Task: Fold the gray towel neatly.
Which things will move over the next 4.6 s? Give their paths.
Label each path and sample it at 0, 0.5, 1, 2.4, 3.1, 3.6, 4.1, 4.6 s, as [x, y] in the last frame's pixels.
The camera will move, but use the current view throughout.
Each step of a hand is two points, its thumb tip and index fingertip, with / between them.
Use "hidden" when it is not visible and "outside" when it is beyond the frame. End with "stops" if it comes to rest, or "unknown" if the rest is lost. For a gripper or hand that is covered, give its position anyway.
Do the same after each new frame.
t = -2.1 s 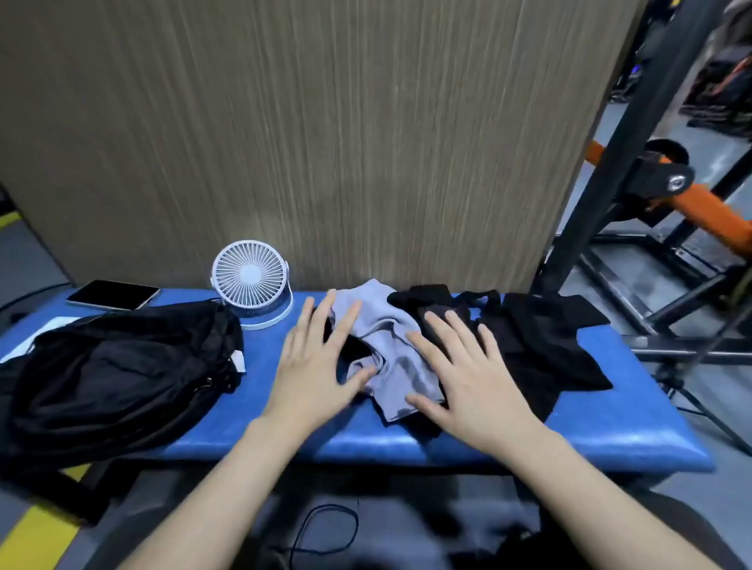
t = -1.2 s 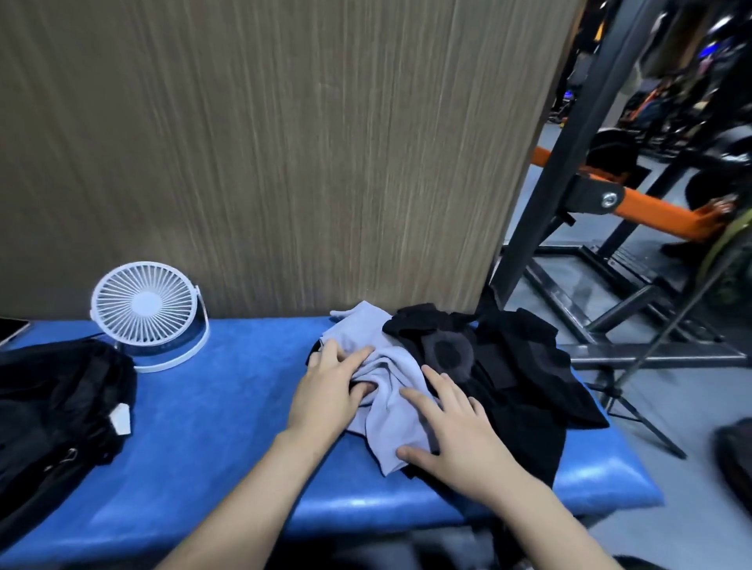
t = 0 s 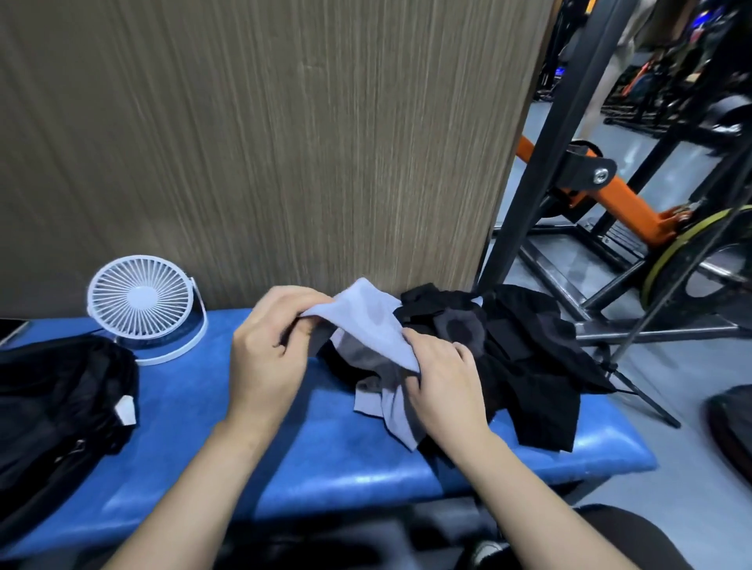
gray fabric sleeve: [364, 320] [307, 378] [241, 374] [243, 428] [211, 435] [212, 437] [188, 466] [188, 466]
gray fabric sleeve: [390, 388] [390, 388] [390, 388] [390, 388] [390, 388] [390, 388] [390, 388] [398, 368]
left hand: [306, 313]/[327, 305] [213, 379]/[235, 383] [136, 402]/[163, 388] [182, 429]/[182, 417] [200, 426]/[191, 410] [184, 447]/[196, 411] [249, 385]/[256, 362] [349, 327]/[330, 322]
right hand: [415, 373]/[406, 335] [386, 379]/[389, 359] [367, 365]/[335, 334] [341, 387]/[307, 373] [225, 444]/[204, 407] [243, 442]/[247, 400] [317, 398]/[315, 373] [432, 390]/[440, 366]

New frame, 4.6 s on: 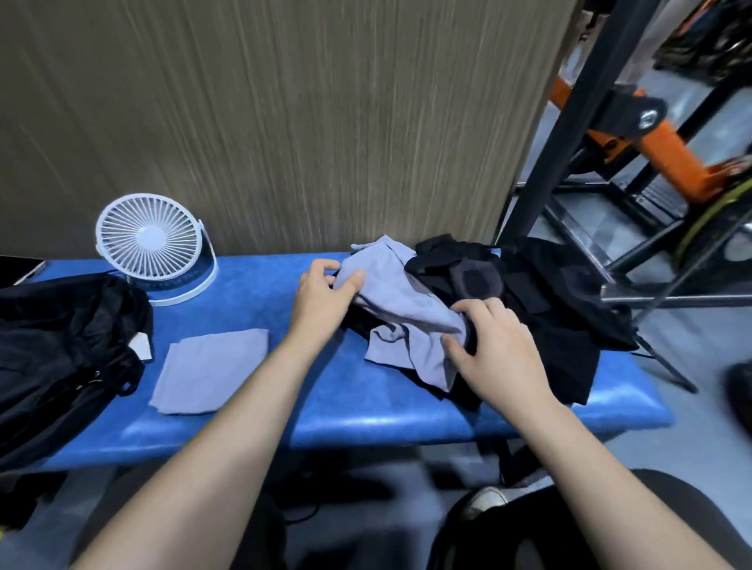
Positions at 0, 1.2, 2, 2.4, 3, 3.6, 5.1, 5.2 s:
gray fabric sleeve: [411, 308] [243, 368] [217, 374] [233, 370] [212, 372] [189, 381] [177, 360] [177, 360]
gray fabric sleeve: [388, 346] [388, 346] [388, 346] [388, 346] [388, 346] [388, 346] [388, 346] [392, 302]
left hand: [362, 272]/[342, 268] [228, 341]/[234, 314] [177, 353]/[165, 318] [182, 360]/[191, 345] [183, 372]/[197, 348] [189, 375]/[192, 349] [324, 284]/[328, 256] [340, 276]/[339, 250]
right hand: [445, 338]/[455, 315] [351, 317]/[350, 302] [320, 332]/[333, 307] [327, 331]/[329, 303] [255, 326]/[260, 293] [205, 363]/[203, 339] [400, 383]/[398, 351] [414, 382]/[413, 346]

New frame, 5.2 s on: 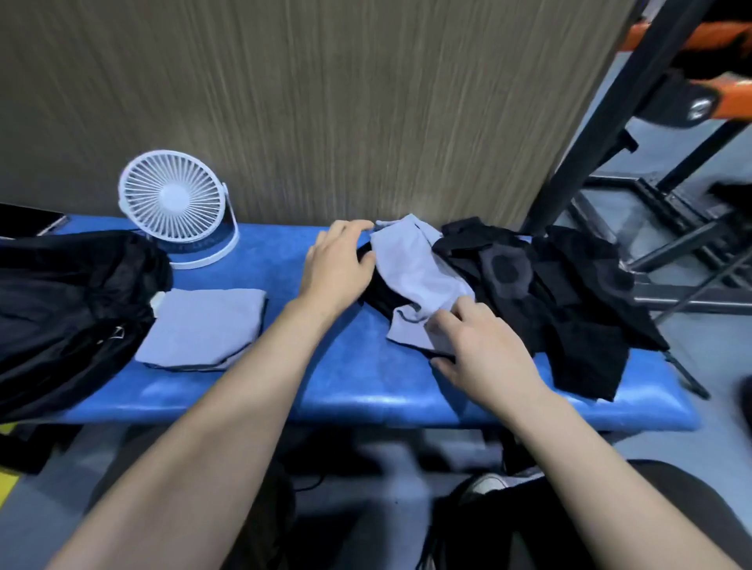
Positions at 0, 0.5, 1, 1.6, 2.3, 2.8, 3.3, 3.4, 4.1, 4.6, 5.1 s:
gray fabric sleeve: [419, 282] [431, 280] [393, 300] [325, 338] [285, 335] [253, 334] [183, 318] [181, 319] [191, 321] [205, 320] [190, 320]
left hand: [367, 252]/[368, 225] [383, 243]/[378, 234] [308, 268]/[322, 229] [286, 318]/[304, 302] [275, 319]/[286, 300] [229, 300]/[241, 301] [142, 298]/[131, 308] [136, 297]/[123, 304] [147, 327]/[148, 307] [170, 322]/[183, 313] [323, 264]/[336, 259]
right hand: [437, 366]/[438, 329] [451, 342]/[446, 347] [482, 309]/[459, 301] [392, 298]/[369, 289] [322, 317]/[315, 285] [300, 307]/[322, 313] [246, 320]/[251, 259] [243, 324]/[237, 281] [233, 325]/[229, 302] [240, 334]/[242, 304] [421, 288]/[419, 284]

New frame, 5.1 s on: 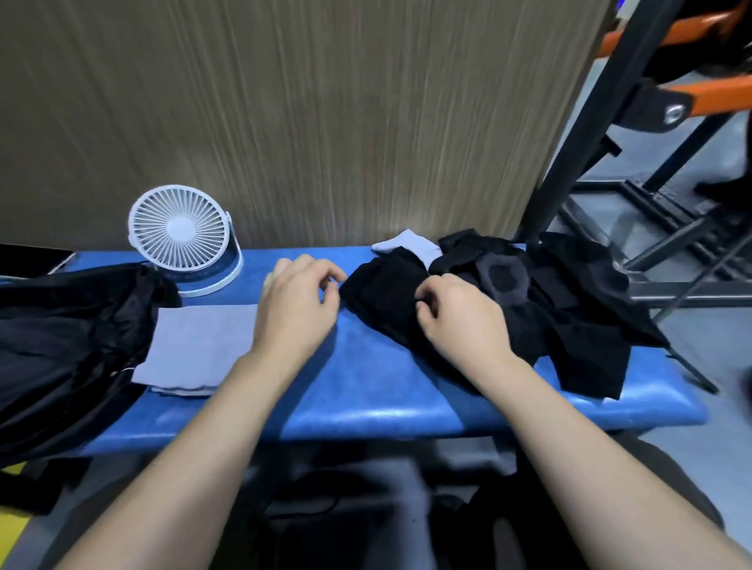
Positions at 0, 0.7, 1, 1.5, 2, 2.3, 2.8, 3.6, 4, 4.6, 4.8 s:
gray fabric sleeve: [411, 246] [426, 250] [417, 265] [414, 313] [410, 322] [397, 311] [387, 337] [394, 352] stops
left hand: [327, 282]/[339, 278] [400, 302]/[407, 296] [395, 293]/[394, 312] [413, 274]/[411, 276] [395, 259]/[396, 257] [361, 261]/[359, 259] [311, 326]/[339, 297] [320, 368]/[325, 340] [334, 357]/[341, 338] [323, 362]/[329, 330] [326, 360]/[329, 331]
right hand: [422, 300]/[420, 296] [465, 277]/[471, 282] [410, 299]/[412, 296] [424, 394]/[406, 381] [447, 409]/[427, 395] [467, 390]/[456, 378] [478, 363]/[468, 356] [503, 350]/[464, 349] [467, 329]/[460, 315] [476, 339]/[468, 328] [466, 325]/[458, 319]

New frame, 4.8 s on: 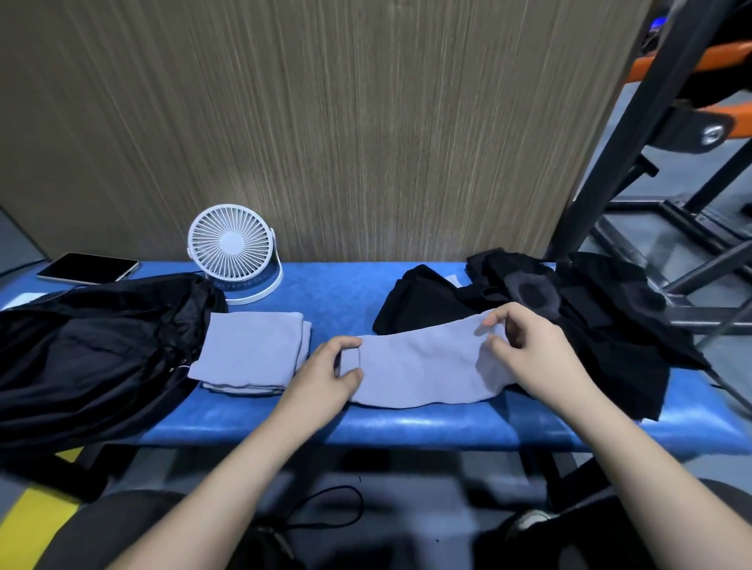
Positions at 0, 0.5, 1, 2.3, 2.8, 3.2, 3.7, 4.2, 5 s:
gray fabric sleeve: [425, 364] [377, 374] [364, 373] [364, 357] [324, 335] [255, 332] [252, 343] [242, 340] [242, 340]
left hand: [358, 368]/[361, 340] [341, 377]/[350, 345] [348, 363]/[350, 344] [344, 371]/[350, 327] [297, 345]/[303, 313] [226, 336]/[231, 311] [230, 355]/[224, 322] [249, 355]/[252, 324] [305, 327]/[311, 308]
right hand: [494, 339]/[486, 332] [384, 340]/[381, 329] [340, 359]/[342, 339] [380, 371]/[380, 319] [353, 352]/[347, 326] [285, 348]/[285, 317] [272, 355]/[280, 324] [266, 386]/[273, 331] [346, 373]/[347, 338]

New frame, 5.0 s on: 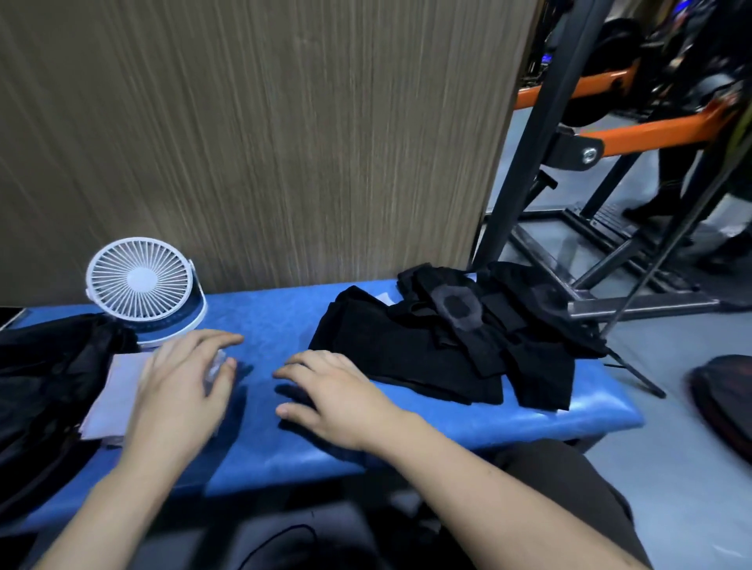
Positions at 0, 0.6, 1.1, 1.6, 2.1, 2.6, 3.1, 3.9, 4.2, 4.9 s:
small gray fabric sleeve: [384, 299] [384, 299] [380, 299] [369, 279] [374, 264] [342, 325] [329, 371] [352, 394] [348, 397] [322, 409]
left hand: [229, 365]/[236, 343] [373, 299]/[363, 275] [381, 313]/[366, 281] [394, 346]/[363, 289] [349, 297]/[354, 278] [346, 336]/[355, 331] [309, 379]/[326, 358] [290, 397]/[306, 387] [296, 403]/[304, 383] [283, 400]/[299, 385]
right hand: [278, 408]/[279, 369] [389, 280]/[393, 276] [380, 308]/[377, 291] [384, 267]/[391, 262] [385, 255]/[398, 256] [338, 356]/[354, 350] [346, 377]/[348, 366] [408, 378]/[403, 362] [408, 386]/[400, 369] [325, 384]/[314, 363]

